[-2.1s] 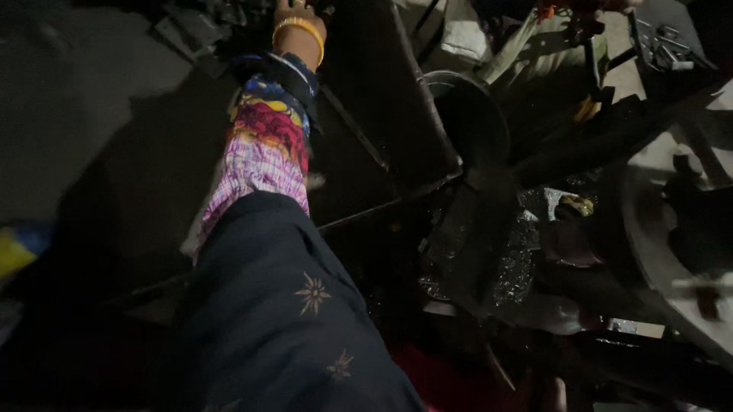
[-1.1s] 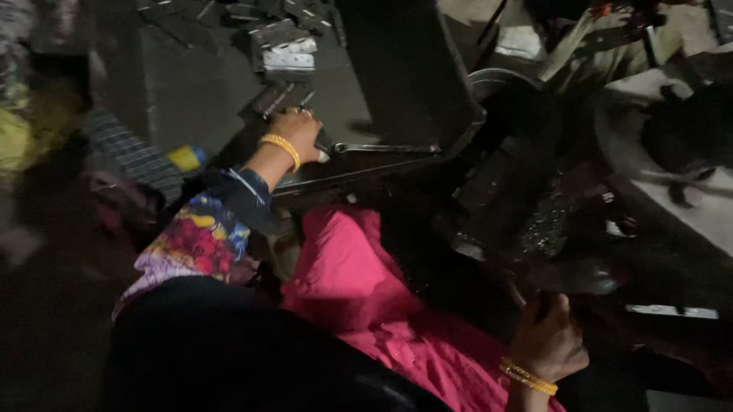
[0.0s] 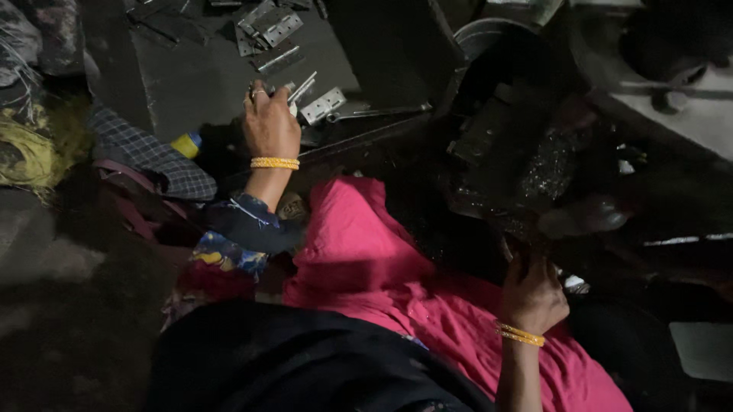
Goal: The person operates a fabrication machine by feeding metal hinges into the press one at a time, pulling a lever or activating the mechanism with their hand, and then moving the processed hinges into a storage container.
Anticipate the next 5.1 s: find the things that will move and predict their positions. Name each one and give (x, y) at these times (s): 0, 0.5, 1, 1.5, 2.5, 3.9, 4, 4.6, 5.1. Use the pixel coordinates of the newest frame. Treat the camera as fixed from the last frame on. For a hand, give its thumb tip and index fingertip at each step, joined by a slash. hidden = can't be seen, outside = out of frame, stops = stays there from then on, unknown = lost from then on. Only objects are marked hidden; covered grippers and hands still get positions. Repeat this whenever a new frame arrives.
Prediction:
bent metal lever handle: (508, 251) (507, 252) (492, 242) (480, 255) (474, 255) (512, 254) (507, 253) (504, 239) (472, 259)
steel hinge: (298, 92) (485, 152) (498, 144) (500, 136) (505, 120) (487, 185) (491, 180) (502, 140) (508, 129)
left hand: (284, 114)/(284, 89) (471, 157)/(484, 137) (507, 173)/(507, 140) (505, 160)/(509, 140) (502, 146)/(515, 123) (483, 209)/(494, 181) (491, 195)/(501, 182) (506, 179)/(513, 135) (513, 166)/(519, 129)
right hand: (519, 255)/(535, 248) (512, 252)/(524, 257) (499, 258)/(506, 253) (487, 277)/(491, 274) (473, 278)/(477, 276) (515, 250)/(537, 250) (512, 251)/(531, 253) (501, 239)/(525, 232) (478, 282)/(484, 277)

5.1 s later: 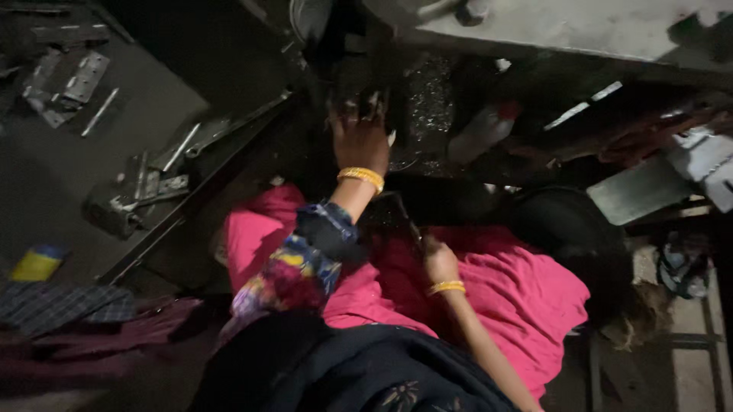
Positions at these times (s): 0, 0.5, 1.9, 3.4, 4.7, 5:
steel hinge: hidden hidden (209, 141) (378, 158) (365, 125) (365, 125)
left hand: (395, 135)/(383, 99) (389, 127)/(379, 99) (228, 149)/(211, 134) (380, 180)/(387, 159) (379, 153)/(372, 117) (377, 145)/(376, 113)
right hand: (426, 245)/(430, 238) (415, 244)/(426, 240) (421, 216)/(432, 201) (413, 220)/(430, 210) (423, 234)/(433, 233) (416, 252)/(424, 252)

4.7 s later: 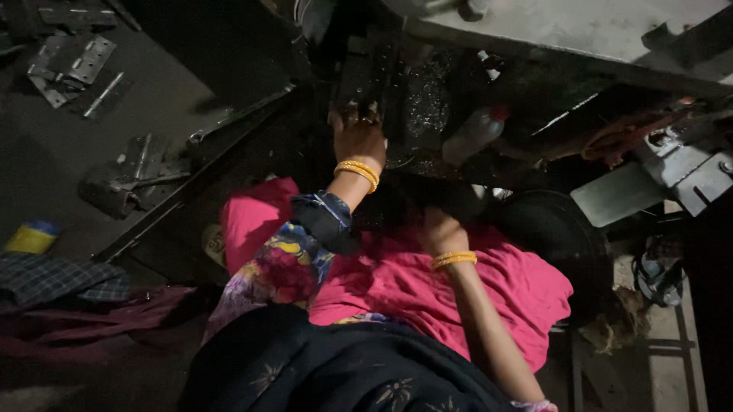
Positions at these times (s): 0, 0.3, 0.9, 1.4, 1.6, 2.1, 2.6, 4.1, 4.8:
steel hinge: (371, 110) (371, 110) (367, 90) (372, 79) (378, 73) (377, 144) (385, 124) (369, 98) (369, 90)
left hand: (384, 138)/(378, 102) (382, 131)/(382, 99) (376, 110)/(376, 88) (378, 102)/(378, 79) (380, 91)/(382, 72) (383, 160)/(386, 141) (390, 140)/(379, 117) (377, 114)/(381, 84) (378, 117)/(383, 90)
right hand: (422, 223)/(432, 223) (415, 241)/(422, 242) (418, 231)/(430, 229) (421, 230)/(430, 229) (416, 237)/(422, 238) (409, 212)/(431, 200) (416, 222)/(429, 204) (416, 226)/(426, 227) (417, 226)/(429, 226)

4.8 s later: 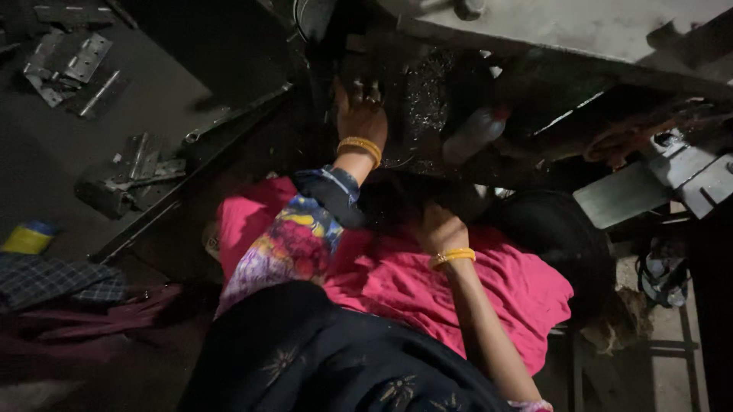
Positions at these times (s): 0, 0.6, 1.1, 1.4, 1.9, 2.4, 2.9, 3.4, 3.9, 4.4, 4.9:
bent metal lever handle: (410, 206) (406, 227) (408, 204) (403, 202) (405, 204) (414, 209) (408, 217) (404, 210) (402, 216) (402, 221) (403, 213)
steel hinge: hidden hidden (131, 167) (129, 149) (173, 119) (373, 120) (365, 101) (361, 100) (359, 107) (360, 110) (361, 100)
left hand: (378, 116)/(382, 89) (375, 103)/(372, 84) (261, 136)/(257, 118) (144, 150)/(118, 139) (180, 135)/(163, 112) (388, 148)/(376, 118) (384, 132)/(372, 101) (381, 132)/(374, 102) (378, 131)/(369, 98) (376, 135)/(372, 105) (370, 118)/(373, 96)
right hand: (416, 224)/(428, 225) (419, 241)/(422, 235) (416, 215)/(431, 202) (410, 207)/(425, 200) (414, 209)/(426, 203) (419, 214)/(427, 206) (419, 236)/(418, 230) (415, 233)/(421, 232) (420, 231)/(424, 229) (417, 239)/(417, 236) (416, 227)/(421, 226)

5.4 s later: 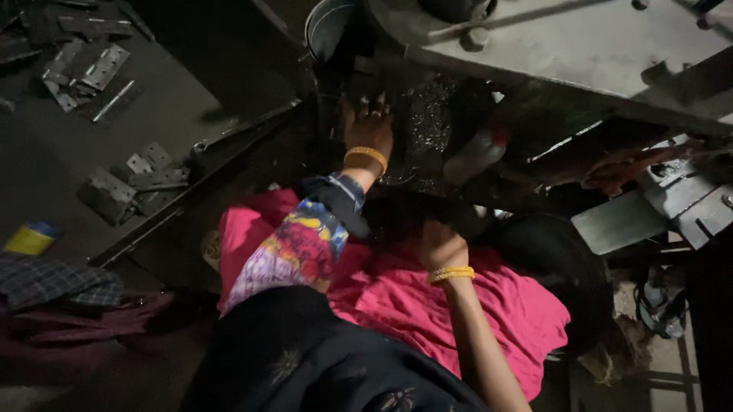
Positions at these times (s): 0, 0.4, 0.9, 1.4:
steel hinge: (376, 101) (381, 89) (386, 140) (380, 155)
left hand: (385, 123)/(388, 106) (389, 115)/(390, 93) (396, 160)/(390, 143) (395, 182)/(383, 148)
right hand: (433, 241)/(432, 240) (420, 252)/(426, 243) (420, 233)/(439, 224) (415, 240)/(432, 227)

